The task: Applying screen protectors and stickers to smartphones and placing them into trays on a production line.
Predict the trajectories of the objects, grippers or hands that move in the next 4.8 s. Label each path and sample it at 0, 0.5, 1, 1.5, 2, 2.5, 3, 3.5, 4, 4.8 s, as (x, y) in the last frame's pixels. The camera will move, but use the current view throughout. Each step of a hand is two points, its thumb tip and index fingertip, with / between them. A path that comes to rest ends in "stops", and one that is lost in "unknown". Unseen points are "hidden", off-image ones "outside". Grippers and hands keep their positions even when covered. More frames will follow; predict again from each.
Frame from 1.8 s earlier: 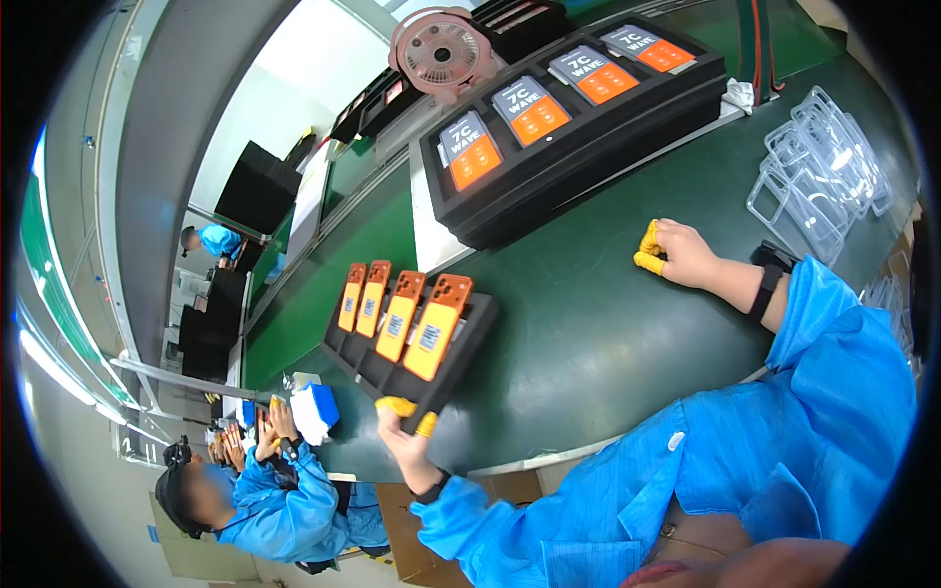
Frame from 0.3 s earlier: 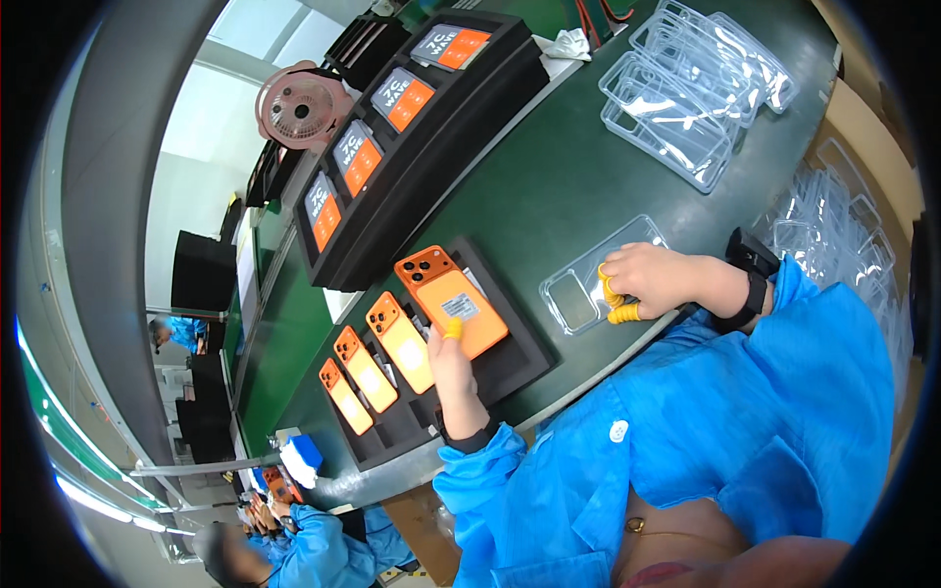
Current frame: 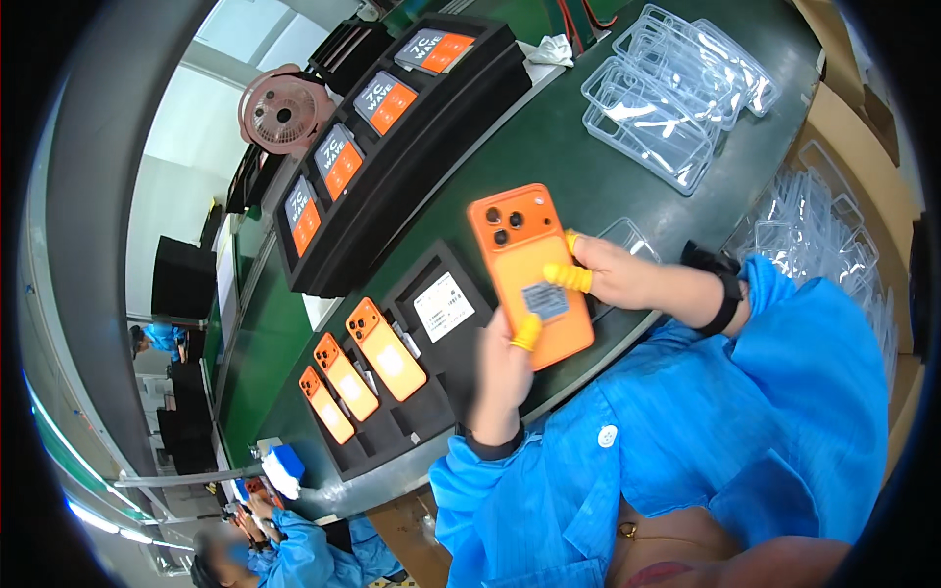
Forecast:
orange smartphone: (531, 276) (559, 262) (566, 265) (589, 298) (572, 293) (564, 300) (556, 305) (548, 307) (542, 295) (559, 304)
clear phone case: (615, 253) (558, 321) (554, 322) (579, 275) (572, 293) (563, 300) (555, 305) (548, 307) (542, 295) (559, 304)
left hand: (520, 319)/(521, 295) (570, 346)/(520, 292) (568, 349)/(528, 301) (569, 348)/(529, 298) (570, 358)/(486, 300) (558, 341)/(526, 318) (537, 334)/(513, 322) (530, 331)/(508, 325) (515, 318)/(498, 312) (579, 348)/(563, 341)
right hand: (553, 268)/(544, 252) (570, 236)/(558, 241) (574, 251)/(566, 250) (621, 302)/(613, 285) (594, 326)/(565, 236) (571, 328)/(566, 240) (565, 315)/(561, 257) (572, 306)/(570, 267) (561, 300)/(569, 260) (572, 347)/(555, 289)

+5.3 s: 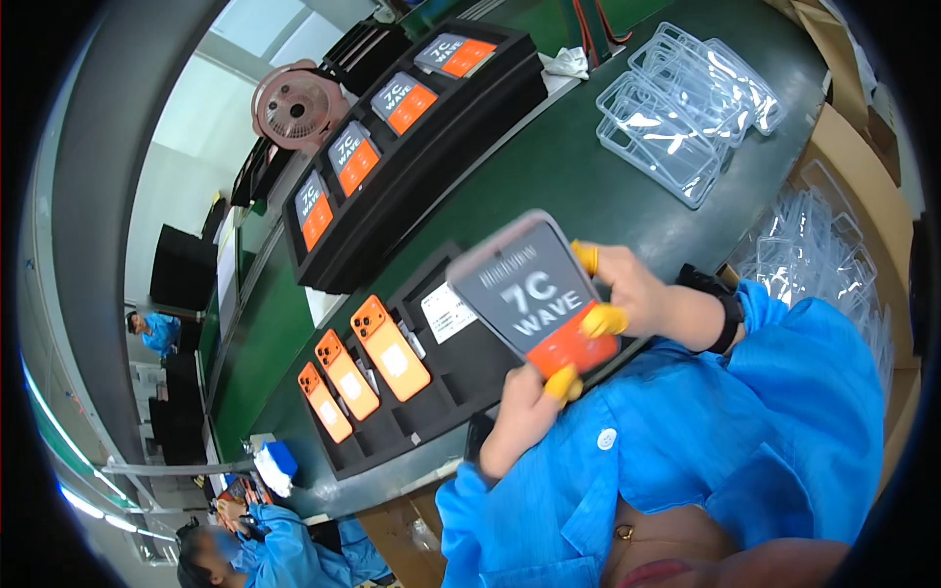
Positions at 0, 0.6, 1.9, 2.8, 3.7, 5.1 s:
orange smartphone: (538, 298) (456, 327) stops
orange smartphone: (390, 348) (390, 348) (556, 277) (578, 314) (568, 308) (550, 315)
clear phone case: (538, 298) (456, 327) stops
clear phone case: hidden (646, 102) (631, 266) (574, 314) (568, 307) (548, 316)
left hand: (573, 369)/(566, 371) (462, 370)/(470, 381) (542, 324)/(524, 307) (580, 380)/(497, 308) (544, 341)/(520, 326) (577, 361)/(570, 337)
right hand: (569, 330)/(564, 282) (666, 148)/(674, 139) (573, 283)/(570, 266) (605, 346)/(567, 254) (577, 311)/(570, 265) (564, 335)/(558, 297)

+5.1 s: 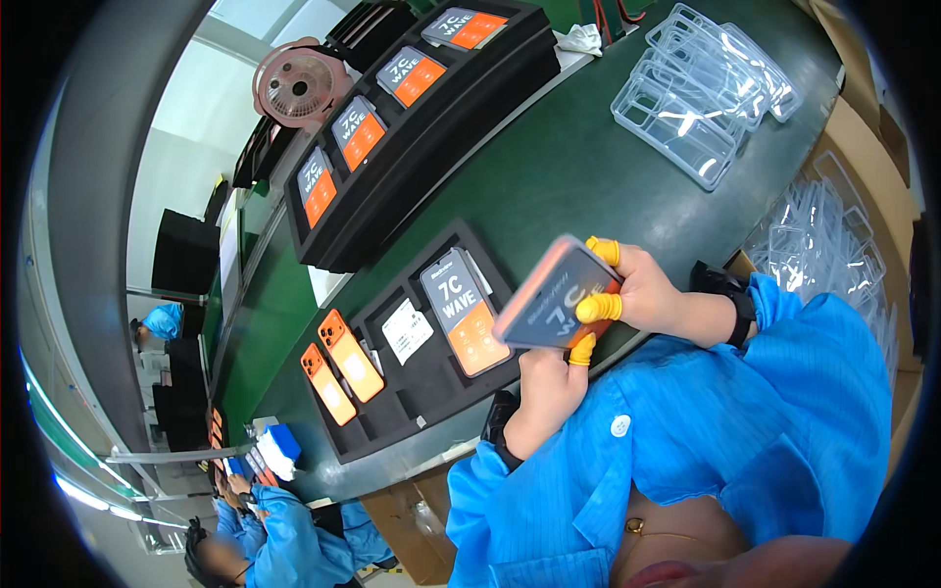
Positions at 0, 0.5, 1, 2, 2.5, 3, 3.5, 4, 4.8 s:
orange smartphone: (560, 295) (560, 284) (537, 294) (587, 228) (561, 243) (554, 235) (558, 232) (416, 332) (410, 346)
clear phone case: (560, 295) (560, 284) (537, 294) (587, 229) (561, 243) (554, 235) (558, 232) (416, 332) (410, 346)
left hand: (588, 343)/(582, 319) (567, 347)/(556, 332) (574, 340)/(558, 325) (420, 341)/(404, 328) (563, 326)/(557, 324) (544, 328)/(551, 317) (559, 347)/(557, 317) (394, 372)/(413, 359) (356, 370)/(344, 377)
right hand: (577, 316)/(570, 277) (571, 311)/(568, 264) (551, 309)/(555, 277) (599, 215)/(584, 205) (571, 244)/(564, 223) (563, 221)/(555, 215) (565, 226)/(559, 215) (642, 176)/(655, 148) (630, 287)/(648, 257)

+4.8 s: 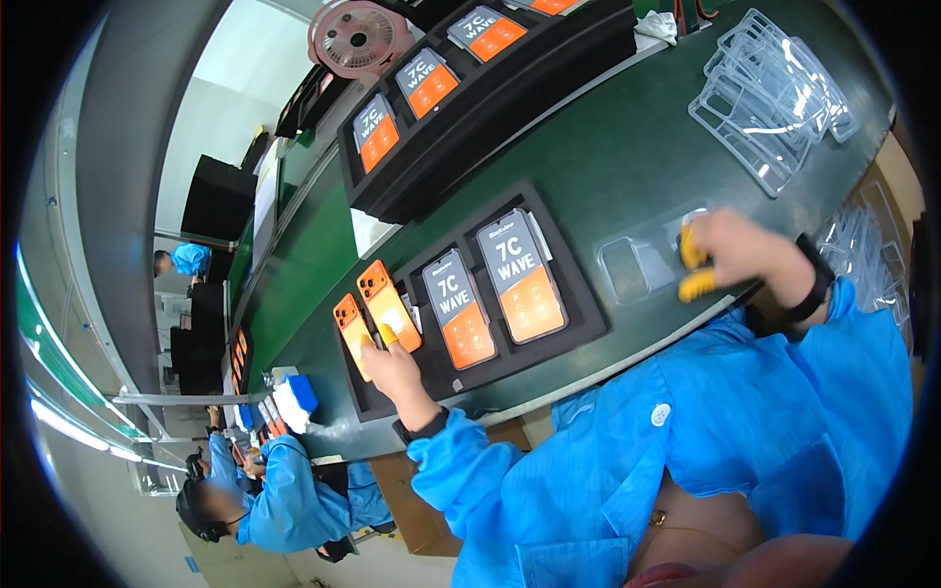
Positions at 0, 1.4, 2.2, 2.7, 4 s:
orange smartphone: (388, 307) (659, 261) (642, 279) (629, 266) (587, 293)
clear phone case: (659, 257) (656, 265) (639, 283) (626, 268) (591, 290)
left hand: (393, 328)/(378, 334) (630, 311)/(596, 245) (625, 332)/(552, 250) (616, 310)/(592, 285) (640, 347)/(628, 304)
right hand: (688, 275)/(708, 248) (686, 286)/(656, 209) (663, 322)/(629, 229) (639, 309)/(639, 208) (612, 335)/(594, 286)

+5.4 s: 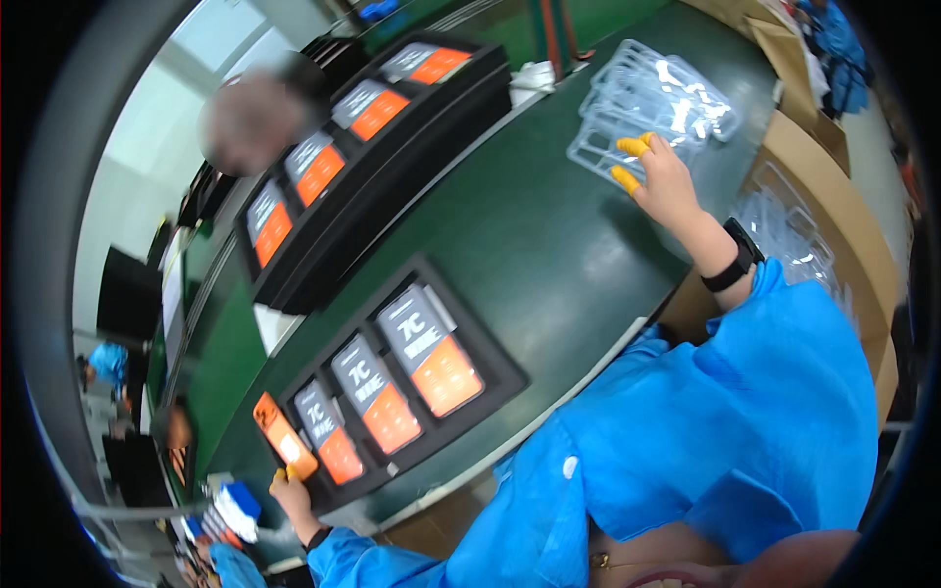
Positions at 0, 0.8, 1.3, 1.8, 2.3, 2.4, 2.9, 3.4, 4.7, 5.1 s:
orange smartphone: (284, 435) (269, 431) (542, 250) (553, 317) (564, 305) (565, 305) (585, 308) (554, 331) (521, 349) (534, 346)
clear phone case: (632, 144) (580, 299) (569, 319) (555, 318) (563, 305) (564, 306) (558, 301) (555, 334) (519, 352) (531, 350)
left hand: (285, 468)/(278, 468) (257, 447)/(264, 436) (522, 336)/(481, 311) (552, 377)/(492, 310) (560, 367)/(479, 309) (557, 370)/(475, 309) (549, 369)/(489, 318) (566, 387)/(476, 323) (519, 378)/(496, 366) (516, 387)/(498, 376)
right hand: (617, 176)/(622, 151) (610, 328)/(604, 309) (561, 262)/(551, 250) (586, 343)/(541, 265) (588, 347)/(558, 304) (589, 357)/(555, 314) (597, 350)/(572, 321) (586, 361)/(522, 288) (547, 357)/(547, 309) (579, 331)/(566, 271)

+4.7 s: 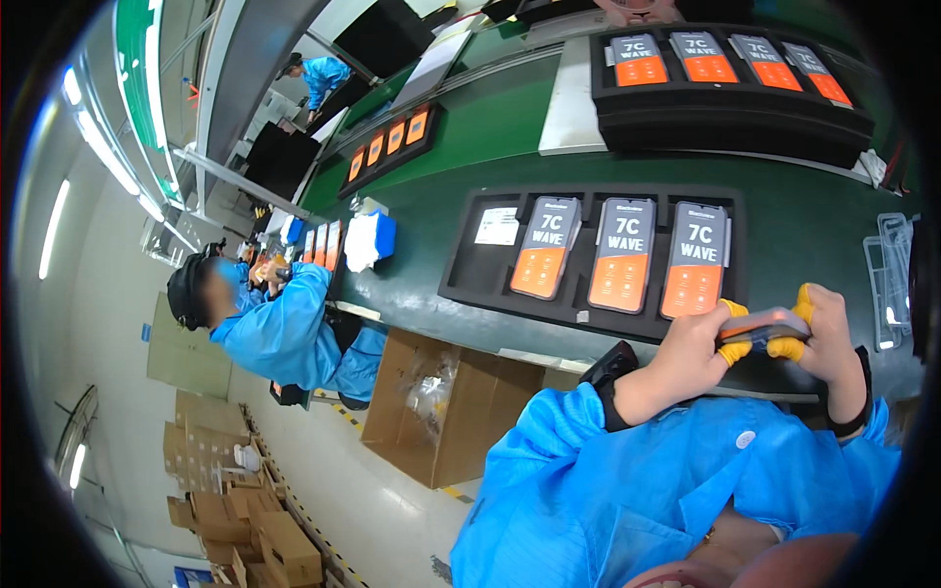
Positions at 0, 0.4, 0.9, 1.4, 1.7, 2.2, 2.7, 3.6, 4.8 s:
orange smartphone: (765, 328) (763, 337) (753, 332) (778, 337) (766, 316) (711, 272) (734, 261) (743, 247) (730, 228)
clear phone case: (765, 328) (760, 337) (749, 331) (774, 335) (763, 314) (715, 269) (739, 260) (753, 247) (741, 227)
left hand: (738, 347)/(732, 322) (732, 351)/(731, 330) (720, 334)/(716, 312) (735, 389)/(746, 358) (727, 373)/(731, 350) (695, 339)/(693, 317) (694, 328)/(697, 300) (708, 305)/(701, 286) (684, 286)/(686, 279)
right hand: (764, 353)/(792, 321) (778, 362)/(808, 312) (766, 354)/(796, 310) (774, 359)/(792, 283) (766, 319)/(763, 285) (724, 271)/(722, 248) (743, 248)/(739, 237) (760, 222)/(750, 224) (762, 235)/(753, 220)

